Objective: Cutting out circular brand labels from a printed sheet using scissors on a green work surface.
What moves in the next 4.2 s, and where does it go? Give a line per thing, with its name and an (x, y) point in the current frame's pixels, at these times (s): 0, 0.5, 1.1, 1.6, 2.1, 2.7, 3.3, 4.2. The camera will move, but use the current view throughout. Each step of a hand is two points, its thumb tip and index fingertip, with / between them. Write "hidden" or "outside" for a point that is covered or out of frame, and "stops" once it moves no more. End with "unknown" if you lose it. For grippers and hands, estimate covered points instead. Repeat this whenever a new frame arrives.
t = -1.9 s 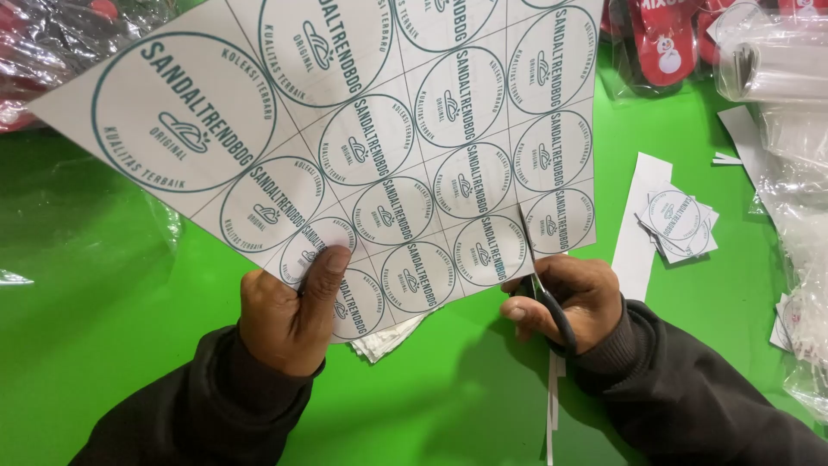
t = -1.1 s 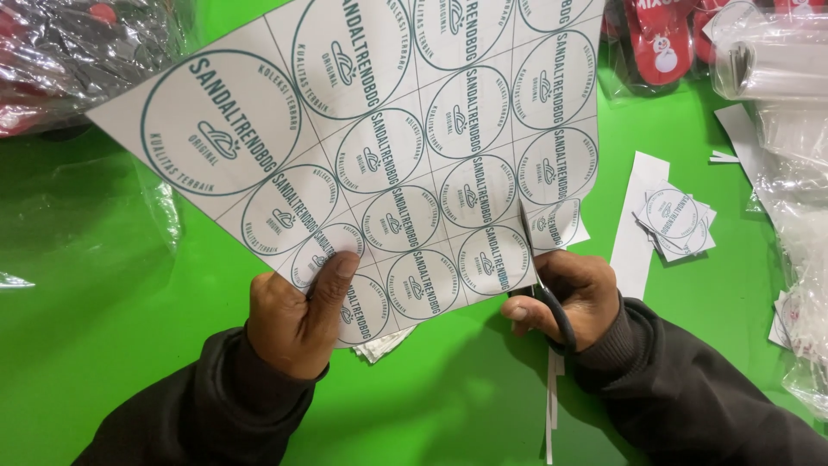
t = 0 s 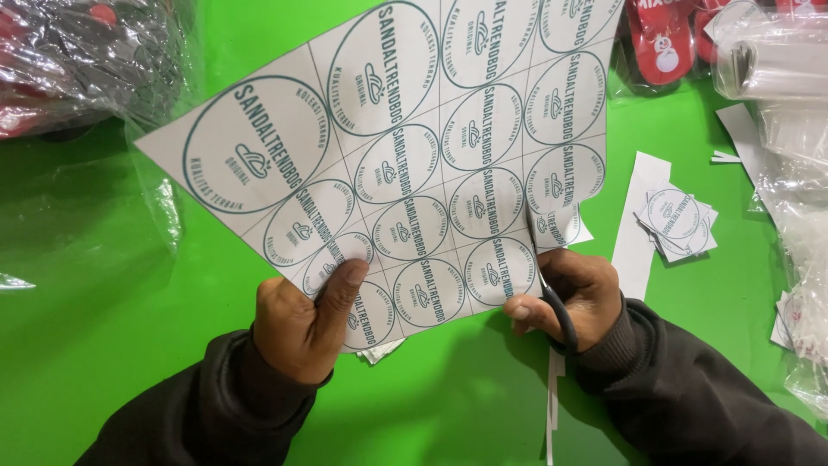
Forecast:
printed label sheet: (431, 179) (429, 181) (423, 176) (430, 184) (429, 182) (456, 221) (470, 245) (472, 247)
black-handled scissors: (542, 281) (540, 278) (538, 273) (535, 263) (534, 262) (547, 305) (552, 319) (553, 317)
left hand: (359, 275)/(329, 323) (357, 277)/(334, 320) (355, 276)/(327, 320) (355, 278)/(325, 316) (354, 275)/(334, 308) (373, 303)/(329, 342) (385, 317)/(354, 347) (388, 319)/(361, 342)
right hand: (509, 305)/(520, 280) (505, 300)/(528, 293) (503, 295)/(519, 292) (502, 286)/(512, 275) (501, 282)/(509, 276) (511, 323)/(529, 324) (521, 333)/(547, 338) (519, 331)/(543, 336)

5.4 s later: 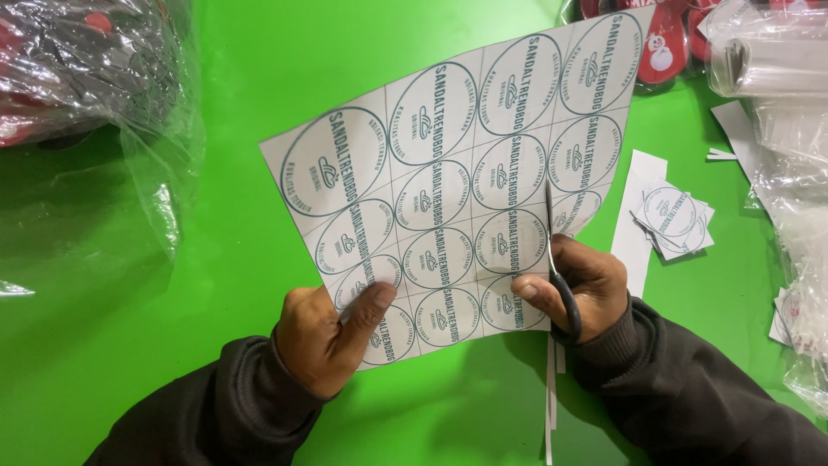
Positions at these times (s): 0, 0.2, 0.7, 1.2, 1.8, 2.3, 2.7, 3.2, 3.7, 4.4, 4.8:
printed label sheet: (463, 214) (449, 215) (439, 247) (441, 249) (440, 250) (446, 256) stops
black-handled scissors: (554, 268) (546, 276) (537, 282) (540, 281) (539, 280) (542, 278) stops
left hand: (387, 297)/(345, 334) (364, 298)/(337, 315) (340, 275)/(341, 248) (344, 277)/(339, 237) (345, 277)/(340, 235) (352, 282)/(351, 247) (358, 285)/(358, 249) (357, 282)/(359, 250) (357, 283)/(353, 243) stops
right hand: (518, 284)/(540, 284) (512, 296)/(521, 273) (505, 306)/(521, 287) (508, 302)/(519, 283) (505, 300)/(520, 287) (511, 303)/(519, 280) (514, 298)/(531, 284) (513, 296)/(534, 291) (513, 298)/(523, 282) (512, 294)/(535, 290) (511, 295)/(530, 288)

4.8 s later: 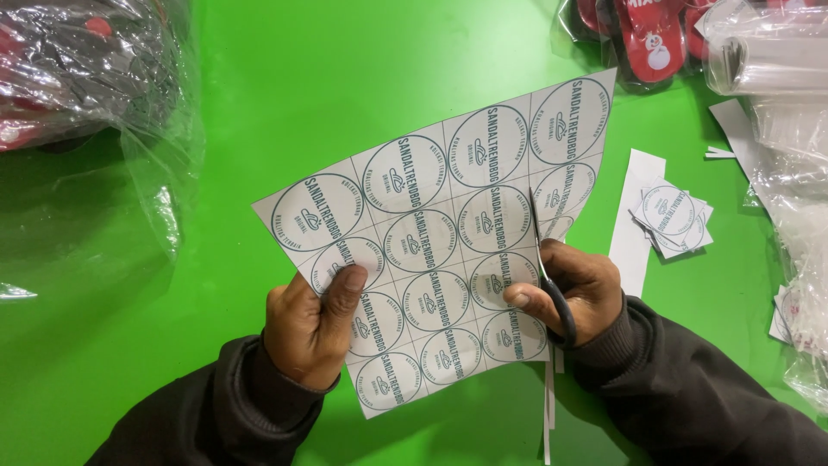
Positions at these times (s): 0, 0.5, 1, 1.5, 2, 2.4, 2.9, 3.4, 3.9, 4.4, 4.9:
printed label sheet: (448, 258) (448, 268) (449, 269) (450, 268) (452, 278) (453, 282) (452, 282) (446, 280) (444, 305) stops
left hand: (356, 280)/(353, 241) (357, 283)/(355, 248) (360, 280)/(356, 236) (361, 279)/(355, 238) (367, 281)/(362, 240) (369, 283)/(364, 241) (368, 282)/(368, 247) (354, 283)/(344, 306) (350, 276)/(349, 270) (349, 275)/(349, 240) (350, 276)/(353, 252)

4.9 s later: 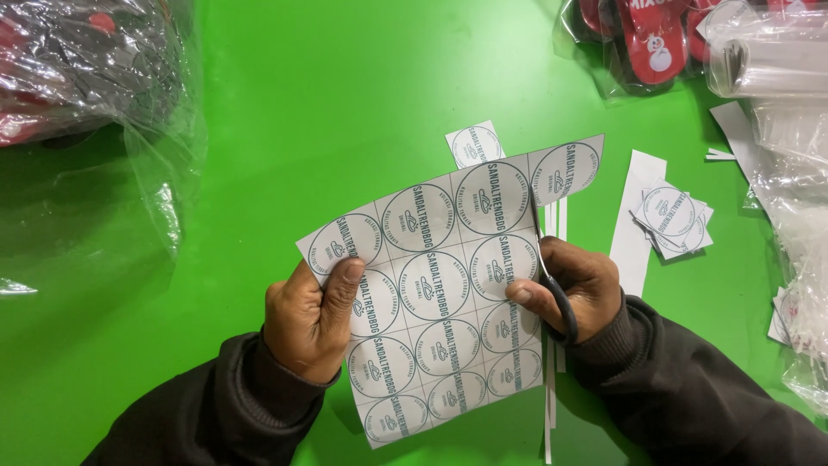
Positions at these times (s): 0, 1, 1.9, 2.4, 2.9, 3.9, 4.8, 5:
printed label sheet: (445, 307) (446, 321) (447, 324) (448, 328) (447, 328) (444, 327) (441, 201) (399, 180)
black-handled scissors: (545, 269) (550, 266) (549, 264) (553, 263) (551, 261) (550, 262) (572, 258) (567, 260)
left hand: (352, 274)/(356, 250) (363, 284)/(364, 249) (367, 284)/(371, 250) (371, 286)/(369, 255) (371, 287)/(369, 252) (367, 283)/(369, 251) (403, 290)/(390, 299) (365, 272)/(362, 300)
right hand: (512, 287)/(527, 286) (522, 286)/(523, 267) (518, 280)/(542, 286) (525, 279)/(520, 257) (524, 276)/(528, 271) (516, 278)/(530, 277) (532, 266)/(540, 249) (516, 278)/(524, 254)

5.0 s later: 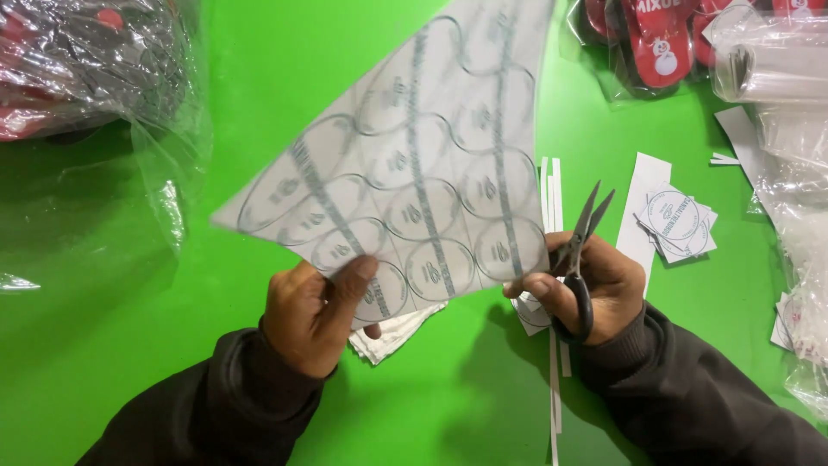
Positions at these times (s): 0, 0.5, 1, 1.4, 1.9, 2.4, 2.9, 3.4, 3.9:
printed label sheet: (408, 181) (320, 148) (352, 155) (345, 155) (350, 158) (359, 166) stops
black-handled scissors: (573, 263) (515, 306) (503, 309) stops
left hand: (373, 271)/(369, 299) (347, 260)/(338, 232) (354, 271)/(336, 233) (352, 270)/(330, 229) (354, 272)/(336, 234) (358, 276)/(338, 232) stops
right hand: (522, 280)/(530, 256) (485, 341)/(488, 311) (475, 346)/(479, 316) (473, 351)/(475, 320) (474, 352)/(476, 319) (477, 352)/(478, 319) stops

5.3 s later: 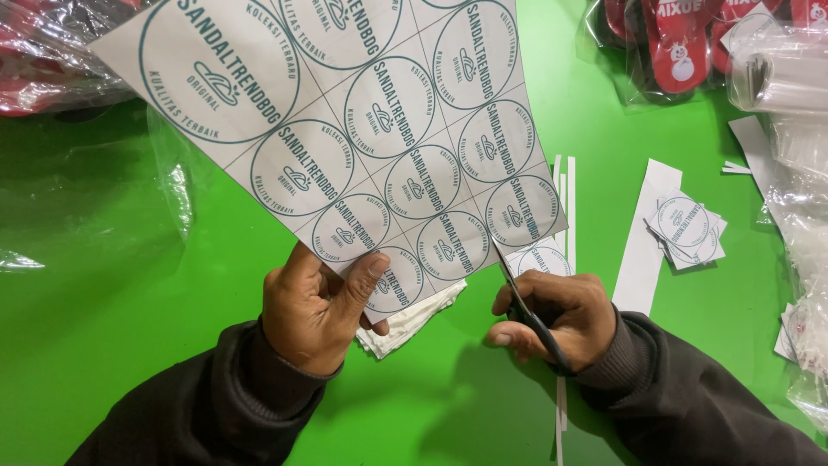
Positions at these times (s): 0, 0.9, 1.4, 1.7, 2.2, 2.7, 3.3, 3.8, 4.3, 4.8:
printed label sheet: (383, 153) (405, 162) (404, 161) (403, 160) (425, 174) (423, 172) (412, 163) (420, 181) (430, 184) (430, 181)
black-handled scissors: (523, 307) (522, 302) (521, 301) (521, 299) (521, 297) (521, 296) (514, 287) (515, 293) (521, 294) (525, 295)
left hand: (382, 266)/(360, 222) (389, 274)/(380, 253) (388, 272)/(380, 241) (388, 271)/(379, 242) (398, 283)/(375, 293) (397, 280)/(387, 276) (389, 276)/(383, 260) (396, 284)/(358, 323) (404, 290)/(387, 302) (406, 289)/(405, 267)
right hand: (491, 336)/(501, 320) (493, 335)/(499, 312) (491, 333)/(502, 317) (491, 334)/(503, 316) (494, 334)/(499, 309) (492, 328)/(496, 308) (484, 320)/(492, 302) (485, 328)/(491, 302) (493, 329)/(507, 309) (494, 326)/(513, 317)

